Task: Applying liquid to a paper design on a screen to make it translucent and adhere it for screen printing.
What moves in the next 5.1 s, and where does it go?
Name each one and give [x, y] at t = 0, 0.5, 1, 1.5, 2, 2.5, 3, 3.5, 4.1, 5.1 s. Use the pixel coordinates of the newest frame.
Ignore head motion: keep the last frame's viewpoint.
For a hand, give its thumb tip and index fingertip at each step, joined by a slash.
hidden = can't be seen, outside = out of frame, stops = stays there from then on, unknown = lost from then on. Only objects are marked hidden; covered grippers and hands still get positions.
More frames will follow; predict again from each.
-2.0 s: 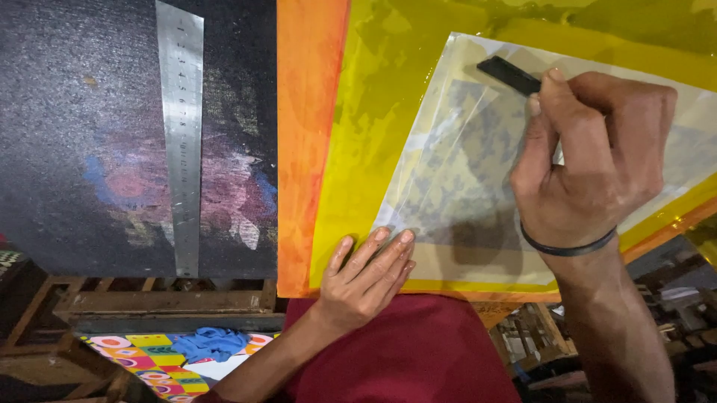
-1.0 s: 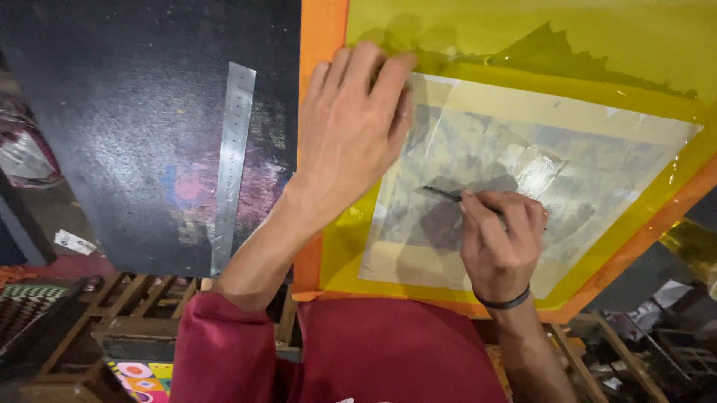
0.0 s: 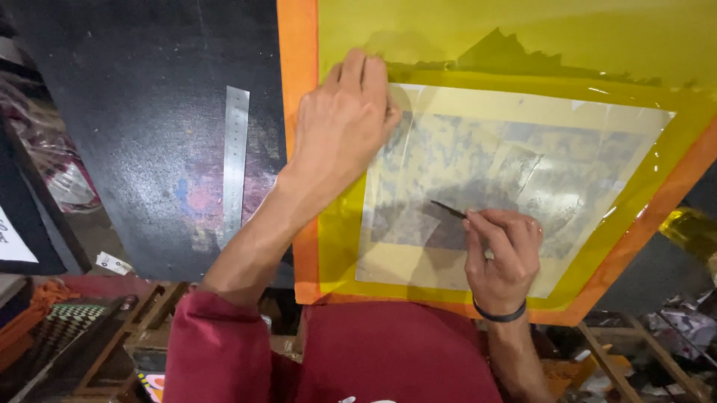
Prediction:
black plastic scraper strip: [467, 217] [500, 247] [519, 271] [526, 292] [529, 292] [527, 291] [526, 292] [523, 295] [519, 306] [417, 195]
left hand: [378, 96]/[371, 86] [373, 98]/[357, 83] [397, 128]/[361, 92] [412, 134]/[399, 111] [381, 155]/[398, 132] [367, 173]/[389, 132] [367, 161]/[395, 115] [368, 153]/[399, 102] [399, 219]/[388, 180] [385, 285]/[380, 264]
right hand: [470, 218]/[469, 214] [494, 243]/[500, 236] [521, 271]/[530, 268] [531, 292]/[539, 292] [534, 290]/[540, 290] [533, 289]/[535, 293] [532, 290]/[537, 291] [531, 291]/[536, 293] [527, 306]/[530, 306] [409, 191]/[409, 188]

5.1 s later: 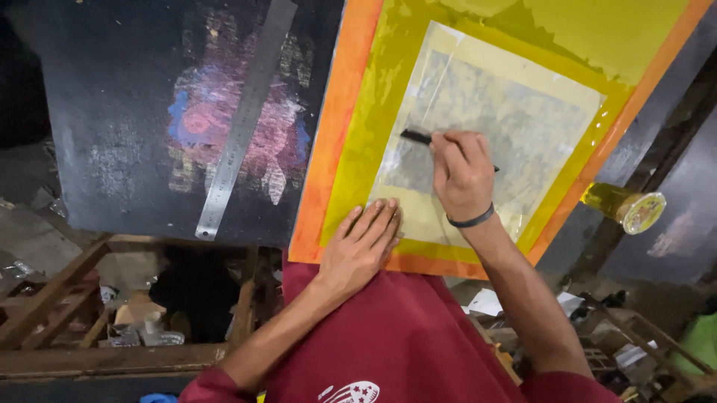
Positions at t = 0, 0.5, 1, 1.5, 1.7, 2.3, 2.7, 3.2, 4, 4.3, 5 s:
black plastic scraper strip: [443, 146] [452, 91] [468, 46] [415, 187] [420, 161] [440, 72] [451, 39] [434, 160] [444, 128] [466, 82] [411, 190]
left hand: [402, 235]/[400, 213] [401, 232]/[400, 213] [397, 237]/[402, 217] [403, 236]/[402, 218] [400, 236]/[401, 216] [394, 232]/[398, 214] [396, 236]/[400, 216] [407, 247]/[403, 227] [399, 237]/[395, 226] [396, 236]/[397, 223] [390, 188]/[388, 168]
right hand: [435, 141]/[436, 139] [450, 86]/[446, 89] [470, 40]/[469, 44] [407, 187]/[405, 181] [414, 160]/[413, 156] [442, 68]/[449, 77] [461, 36]/[467, 51] [432, 161]/[431, 160] [438, 118]/[437, 123] [471, 79]/[471, 91] [412, 191]/[411, 189]

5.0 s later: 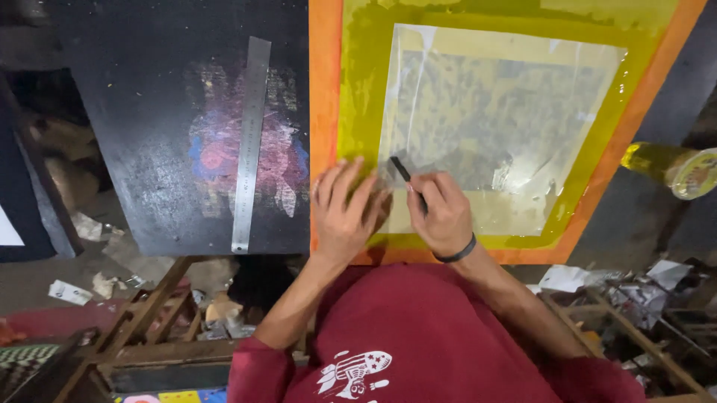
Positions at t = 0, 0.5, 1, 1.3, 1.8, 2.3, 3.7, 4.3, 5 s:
black plastic scraper strip: [412, 186] [423, 143] [437, 94] [444, 79] [492, 77] [557, 98] [469, 106] [543, 61] [534, 74]
left hand: [385, 190]/[377, 172] [386, 183]/[388, 161] [384, 182]/[388, 162] [386, 183]/[387, 161] [386, 183]/[388, 162] [388, 187]/[390, 165] [417, 120]/[416, 82] [415, 116]/[418, 74] [415, 113]/[420, 72]
right hand: [413, 187]/[412, 185] [427, 140]/[425, 147] [445, 93]/[443, 100] [447, 76]/[449, 87] [502, 61]/[501, 73] [569, 82]/[571, 94] [467, 103]/[470, 108] [548, 55]/[546, 65] [538, 74]/[540, 86]

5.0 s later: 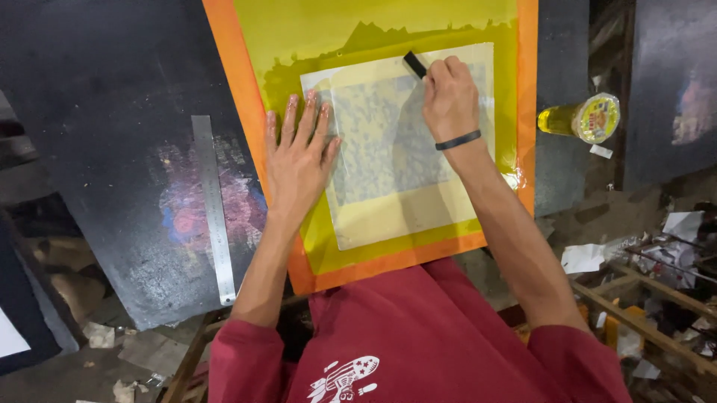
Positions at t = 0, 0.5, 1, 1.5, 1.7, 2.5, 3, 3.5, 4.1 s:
black plastic scraper strip: [429, 79] [440, 85] [434, 76] [429, 90] [443, 72] [496, 127] [466, 179] [407, 193] [354, 106]
left hand: [338, 136]/[328, 104] [341, 139]/[329, 106] [340, 137]/[329, 105] [341, 140]/[329, 107] [341, 138]/[330, 105] [339, 143]/[328, 116] [359, 168]/[344, 148] [388, 201]/[390, 199] [338, 119]/[332, 108]
right hand: [433, 78]/[437, 87] [440, 82]/[444, 89] [440, 72]/[443, 82] [433, 91]/[437, 95] [446, 67]/[451, 79] [500, 108]/[508, 111] [483, 169]/[492, 169] [425, 195]/[444, 170] [369, 103]/[360, 101]

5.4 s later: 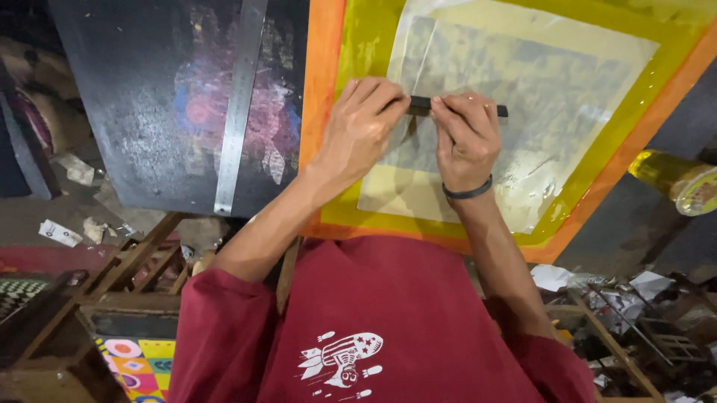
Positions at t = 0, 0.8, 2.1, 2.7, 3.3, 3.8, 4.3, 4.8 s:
black plastic scraper strip: [446, 107] [413, 163] outside [493, 81] [456, 104] [467, 121] [449, 140] [455, 142]
left hand: [397, 100]/[403, 104] [382, 169]/[386, 158] [387, 187]/[383, 169] [426, 136]/[411, 106] [406, 147]/[389, 119] [396, 154]/[373, 135] outside outside
right hand: [436, 106]/[432, 101] [416, 159]/[411, 155] outside [496, 82]/[495, 81] [461, 105]/[458, 102] [468, 125]/[468, 119] [452, 142]/[454, 138] [457, 145]/[458, 143]

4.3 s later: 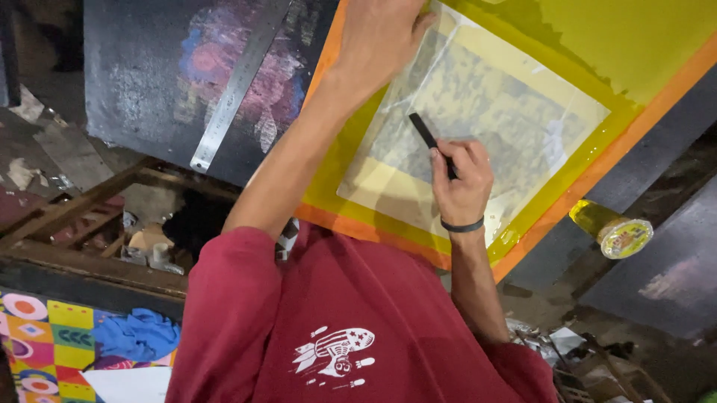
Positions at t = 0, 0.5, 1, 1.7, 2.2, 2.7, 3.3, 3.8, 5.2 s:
black plastic scraper strip: [434, 147] [438, 150] [441, 157] [462, 135] [457, 101] [453, 110] [433, 107] [456, 116] [442, 117]
left hand: [429, 8]/[416, 12] [412, 6]/[416, 2] outside/[419, 10] [457, 26]/[439, 9] [399, 110]/[390, 105] [395, 113]/[384, 114] [381, 120]/[375, 119] [400, 101]/[392, 107] [379, 107]/[373, 114]
right hand: [436, 149]/[438, 147] [440, 153]/[441, 152] [443, 160]/[444, 156] [466, 139]/[466, 136] [465, 103]/[463, 95] [462, 110]/[458, 106] [444, 110]/[432, 98] [459, 113]/[450, 102] [432, 112]/[423, 107]

